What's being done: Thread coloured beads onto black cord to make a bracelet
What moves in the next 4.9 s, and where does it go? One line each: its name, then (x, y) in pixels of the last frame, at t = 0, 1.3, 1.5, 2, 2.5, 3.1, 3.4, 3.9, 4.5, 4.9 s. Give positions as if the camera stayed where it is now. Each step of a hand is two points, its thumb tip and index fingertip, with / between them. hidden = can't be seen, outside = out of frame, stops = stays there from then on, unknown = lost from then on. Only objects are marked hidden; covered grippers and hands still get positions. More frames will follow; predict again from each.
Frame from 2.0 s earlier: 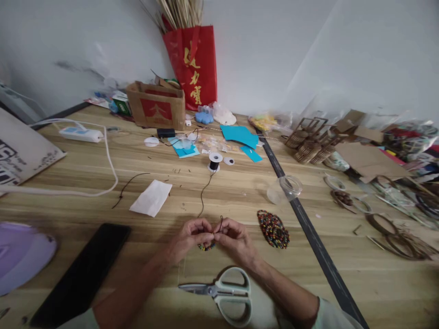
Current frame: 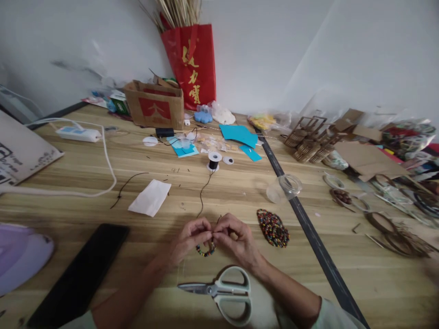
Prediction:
multicoloured bead bracelet with black cord: (206, 249) (203, 232) (204, 233) (206, 236) (207, 238) (208, 238) (209, 238) (217, 236) stops
left hand: (215, 234)/(209, 236) (205, 219)/(201, 220) (208, 221)/(203, 221) (214, 224)/(208, 224) (216, 229)/(211, 229) (215, 229)/(211, 229) (213, 227)/(210, 229) (214, 232)/(209, 233) (211, 230)/(212, 232) (213, 234)/(210, 236)
right hand: (213, 234)/(214, 237) (215, 236)/(216, 235) (216, 235)/(217, 236) (222, 229)/(220, 222) (218, 227)/(218, 225) (220, 227)/(219, 228) (218, 230)/(219, 232) (216, 233)/(210, 231) (218, 232)/(213, 235) (218, 233)/(215, 238)

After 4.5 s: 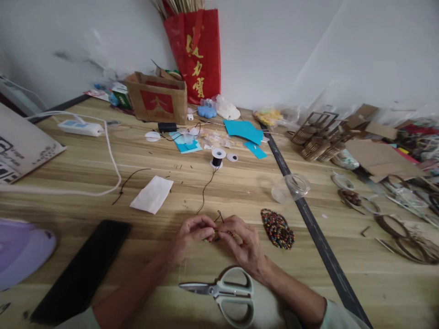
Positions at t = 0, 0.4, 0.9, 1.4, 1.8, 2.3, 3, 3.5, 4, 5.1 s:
multicoloured bead bracelet with black cord: (216, 237) (217, 237) (218, 233) (225, 235) (223, 236) (221, 236) (219, 235) (217, 237) (218, 234) (206, 240)
right hand: (221, 234)/(216, 237) (221, 235)/(218, 240) (221, 230)/(221, 234) (215, 240)/(213, 223) (217, 239)/(215, 239) (221, 236)/(218, 240) (220, 235)/(219, 238) (221, 233)/(221, 235) (218, 237)/(215, 226) (220, 227)/(221, 228)

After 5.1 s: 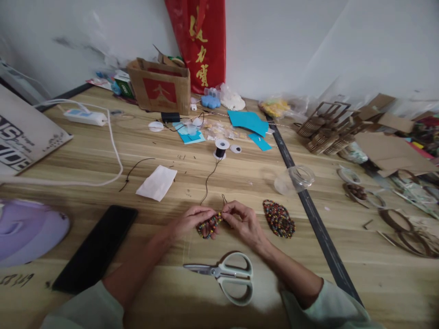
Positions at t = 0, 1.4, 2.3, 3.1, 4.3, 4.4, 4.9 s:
left hand: (217, 212)/(220, 223) (222, 220)/(216, 221) (222, 226)/(215, 222) (223, 227)/(216, 224) (219, 220)/(214, 222) stops
right hand: (222, 214)/(223, 216) (219, 219)/(219, 220) (219, 219)/(218, 221) (219, 220)/(216, 222) (219, 224)/(216, 221) stops

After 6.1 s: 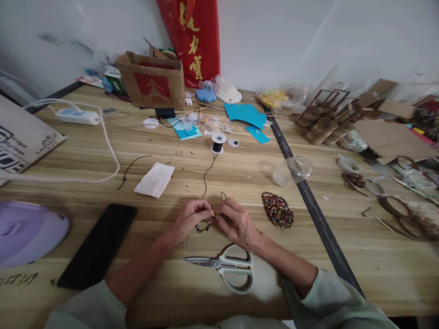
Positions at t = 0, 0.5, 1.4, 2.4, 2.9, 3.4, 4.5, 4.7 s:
multicoloured bead bracelet with black cord: (205, 225) (206, 227) (215, 216) (210, 224) (205, 227) (204, 227) (209, 227) (210, 225)
right hand: (218, 217)/(212, 219) (218, 220)/(213, 222) (222, 216)/(220, 219) (218, 217)/(217, 220) (215, 222)/(213, 223) (212, 225)/(211, 223) (220, 216)/(220, 220) (221, 214)/(219, 217)

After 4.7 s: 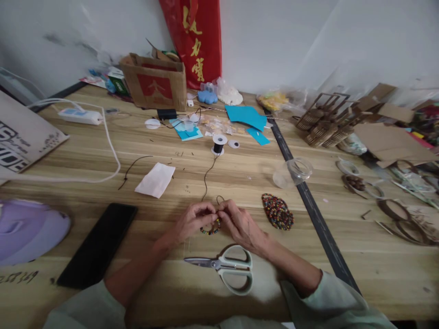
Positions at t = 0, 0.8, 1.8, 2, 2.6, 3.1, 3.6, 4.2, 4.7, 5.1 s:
multicoloured bead bracelet with black cord: (211, 226) (209, 224) (212, 220) (211, 222) (211, 231) (208, 231) (210, 226) (215, 218) (214, 220) (210, 225)

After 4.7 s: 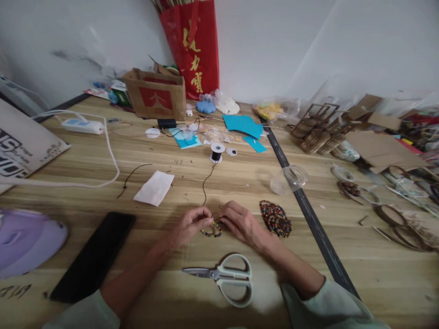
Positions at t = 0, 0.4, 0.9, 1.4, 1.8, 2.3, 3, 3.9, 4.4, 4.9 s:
multicoloured bead bracelet with black cord: (212, 228) (208, 234) (207, 240) (207, 238) (209, 235) (208, 235) (211, 233) (209, 237) (209, 236) (209, 231)
left hand: (215, 220)/(209, 223) (215, 222)/(210, 226) (214, 230)/(213, 232) (216, 225)/(211, 230) (215, 221)/(212, 227) (215, 220)/(211, 226) (214, 222)/(210, 222) (213, 223)/(212, 223) (213, 222)/(213, 223) (212, 219)/(212, 222)
right hand: (222, 220)/(219, 224) (222, 224)/(218, 223) (218, 230)/(214, 230) (219, 226)/(212, 222) (219, 223)/(218, 226) (218, 224)/(215, 226) (218, 220)/(216, 221) (217, 222)/(217, 226) (215, 221)/(215, 223) (219, 223)/(220, 226)

